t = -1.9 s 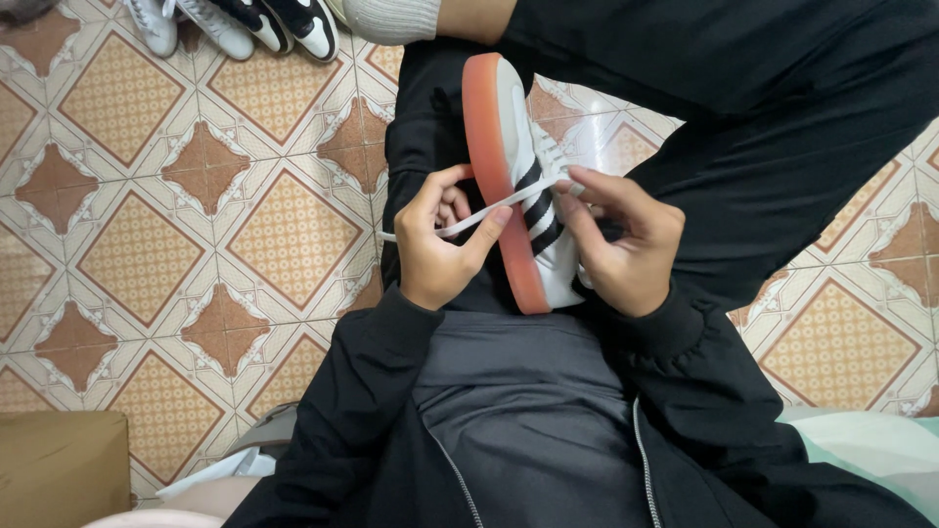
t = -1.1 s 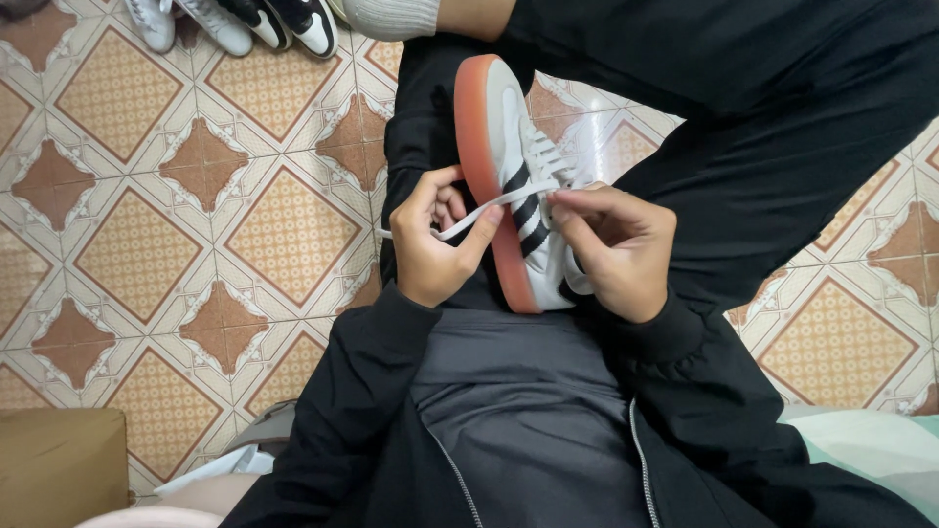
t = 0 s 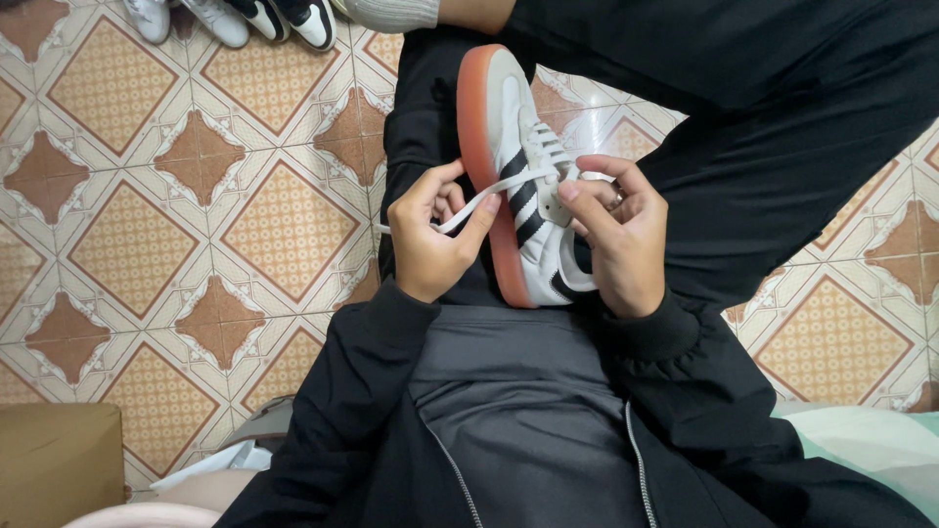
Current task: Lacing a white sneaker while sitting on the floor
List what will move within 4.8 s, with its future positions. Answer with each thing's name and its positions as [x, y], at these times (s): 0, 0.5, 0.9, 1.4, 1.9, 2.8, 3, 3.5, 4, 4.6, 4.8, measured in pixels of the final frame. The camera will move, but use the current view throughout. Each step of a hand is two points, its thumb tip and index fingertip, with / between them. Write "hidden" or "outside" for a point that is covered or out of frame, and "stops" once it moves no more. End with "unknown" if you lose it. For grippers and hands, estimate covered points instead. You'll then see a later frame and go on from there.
left hand: [494, 198]/[468, 165] [491, 196]/[467, 162] [487, 194]/[464, 161] [480, 193]/[459, 160] [481, 194]/[460, 160] [484, 193]/[453, 143] [533, 234]/[512, 174] [530, 235]/[528, 179] [509, 238]/[512, 178] [497, 241]/[506, 189] [498, 241]/[510, 192]
right hand: [563, 185]/[580, 161] [549, 191]/[558, 175] [530, 188]/[540, 183] [521, 190]/[529, 184] [511, 182]/[519, 178] [531, 189]/[535, 174] [538, 186]/[538, 163] [556, 185]/[556, 158] [523, 208]/[533, 168] [545, 206]/[547, 232] [553, 202]/[555, 238]

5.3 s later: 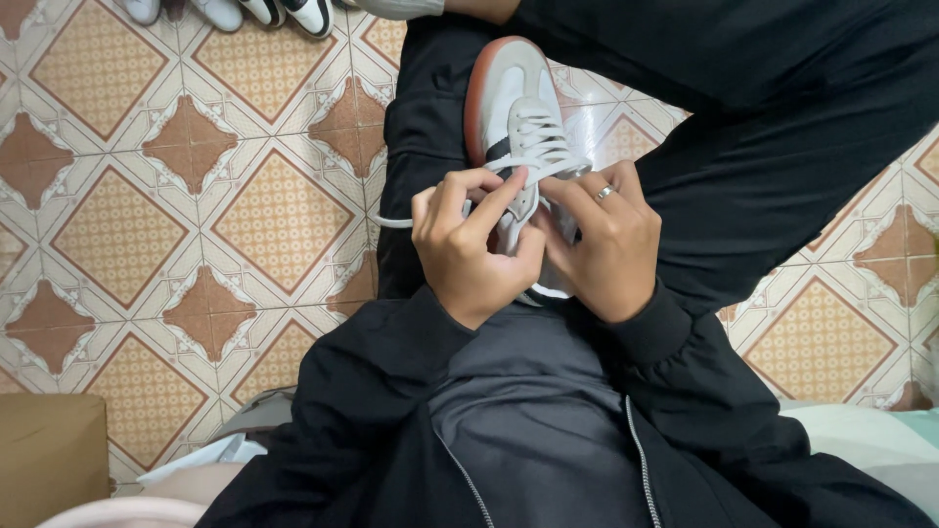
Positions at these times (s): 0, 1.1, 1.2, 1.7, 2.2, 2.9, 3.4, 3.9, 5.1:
white sneaker with black stripes and orange sole: [525, 167] [522, 174] [521, 174] [522, 170] [487, 181] [474, 182] [469, 184] [468, 183] [478, 183]
white shoelace: [536, 161] [557, 188] [561, 191] [561, 188] [541, 220] [546, 215] [535, 198] [477, 239] [474, 199]
left hand: [516, 216]/[530, 166] [499, 221]/[505, 184] [497, 221]/[502, 184] [502, 223]/[503, 184] [478, 247]/[479, 221] [503, 227]/[511, 202] [478, 210]/[477, 189] [416, 245]/[413, 242] [431, 208]/[421, 171]
right hand: [544, 204]/[539, 189] [773, 163]/[762, 204] [814, 162]/[799, 187] [858, 156]/[846, 175] [876, 164]/[879, 179] [931, 206]/outside [814, 132]/[829, 152] [574, 211]/[593, 210] [571, 275]/[536, 251]

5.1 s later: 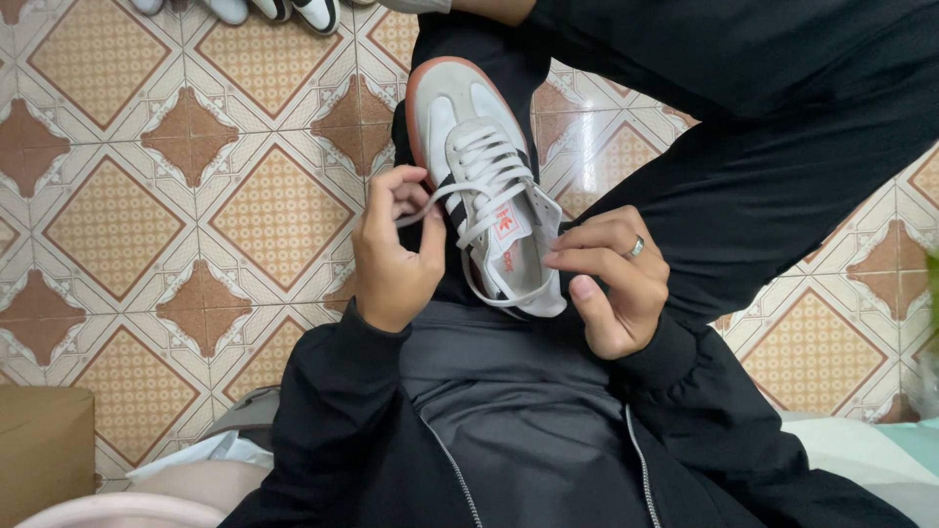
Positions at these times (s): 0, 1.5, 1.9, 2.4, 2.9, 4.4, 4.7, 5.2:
white shoelace: [478, 202] [605, 223] [551, 228] [511, 234] [467, 197] [469, 197] [467, 201] [476, 200]
left hand: [435, 210]/[426, 172] [535, 218]/[559, 204] [472, 257]/[500, 257] [406, 284]/[460, 281] [260, 227]/[346, 228] [440, 229]/[479, 223] [436, 231]/[479, 228] [454, 232]/[502, 214]
right hand: [575, 280]/[540, 256] [798, 237]/[809, 217] [720, 159]/[757, 89] [643, 147]/[642, 127] [567, 170]/[550, 155] [501, 183]/[521, 185] [493, 191]/[515, 189] [512, 188]/[532, 189]

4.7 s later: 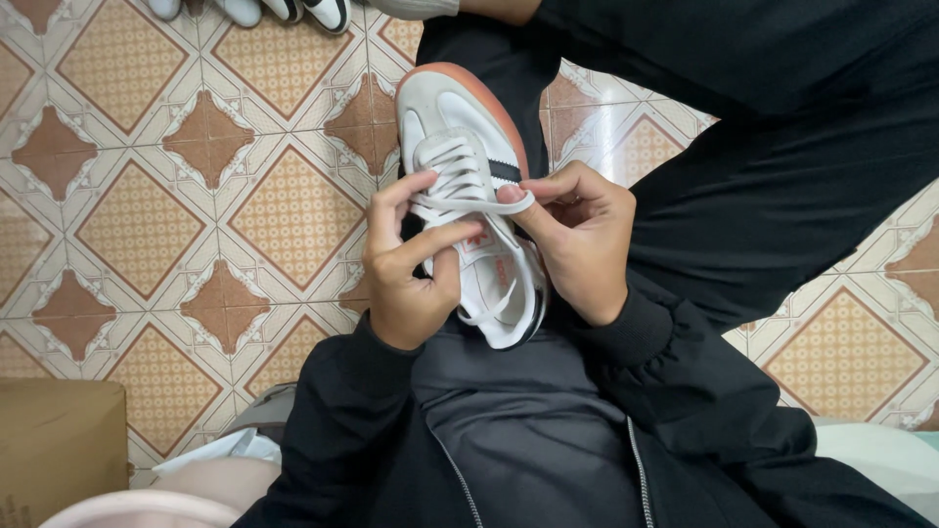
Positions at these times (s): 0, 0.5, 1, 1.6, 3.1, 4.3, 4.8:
white sneaker with black stripes and orange sole: [472, 201] [474, 199] [479, 195] [481, 193] [486, 192] [493, 197] [499, 196]
white shoelace: [474, 201] [482, 200] [492, 198] [498, 189] [511, 181] [511, 250] [517, 250]
left hand: [443, 232]/[485, 228] [460, 232]/[508, 214] [483, 224]/[526, 212] [476, 231]/[523, 200] [530, 208]/[522, 204] outside outside
right hand: [500, 191]/[523, 188] [520, 187]/[541, 187] [527, 194]/[544, 198] [548, 193]/[547, 177] [538, 223]/[538, 193] [547, 217]/[543, 195] [553, 221]/[551, 194]

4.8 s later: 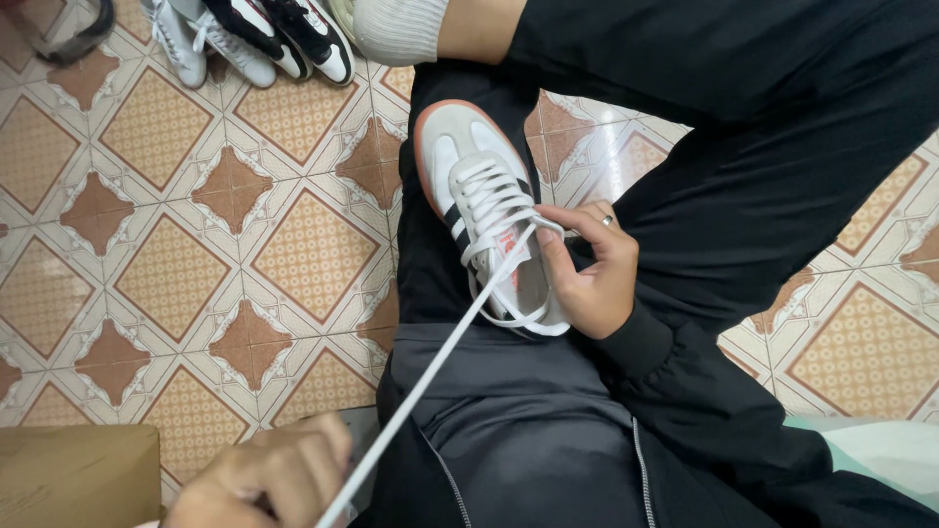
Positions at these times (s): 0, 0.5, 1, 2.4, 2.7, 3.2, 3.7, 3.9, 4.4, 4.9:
white sneaker with black stripes and orange sole: [490, 217] [495, 217] [497, 213] [495, 215] [495, 215] [502, 213] [514, 209] stops
white shoelace: [503, 264] [507, 246] [511, 237] [509, 217] [512, 210] [517, 207] [529, 202] stops
left hand: outside [442, 333]/[423, 344] [497, 272]/[486, 275] [212, 233]/[197, 206] [453, 273]/[443, 253] [516, 288]/[465, 232] [519, 280]/[476, 223] stops
right hand: [542, 236]/[538, 212] [545, 233]/[550, 213] [545, 226]/[557, 202] [848, 103]/[809, 103] [872, 93]/[798, 94] [892, 109]/[818, 109] [906, 108]/[833, 108] [904, 110]/[832, 111] [915, 113]/[840, 113] outside/[930, 102]

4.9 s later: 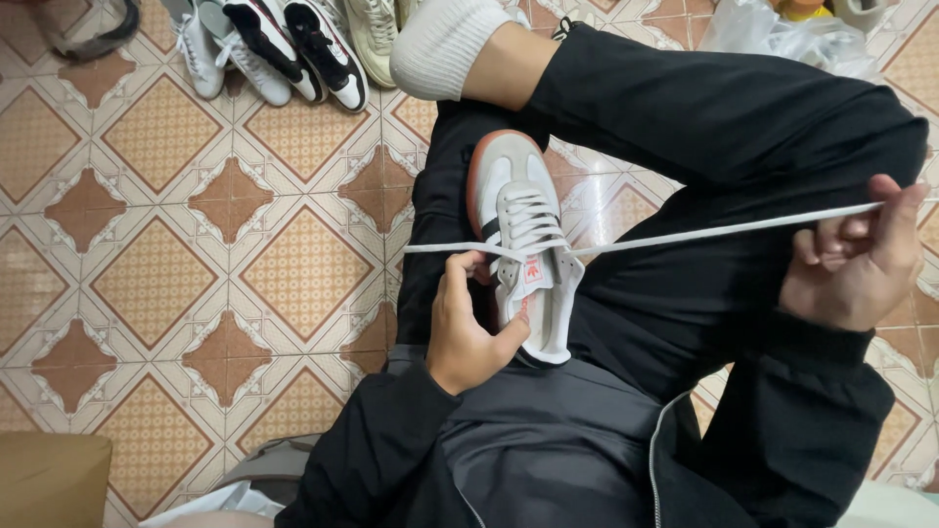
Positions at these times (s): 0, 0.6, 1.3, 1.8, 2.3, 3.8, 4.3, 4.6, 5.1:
left hand: [523, 314]/[486, 256] [529, 312]/[485, 253] [540, 314]/[492, 254] [553, 323]/[499, 256] [557, 325]/[501, 259] [559, 325]/[503, 259] [560, 324]/[503, 257] [552, 318]/[506, 259] [554, 292]/[531, 269]
right hand: [928, 198]/[881, 187] [894, 228]/[892, 206] [690, 259]/[705, 216] [606, 272]/[627, 236] [558, 273]/[592, 233] [532, 260]/[543, 238] [536, 259]/[533, 239] [512, 278]/[505, 267] [537, 266]/[547, 245]

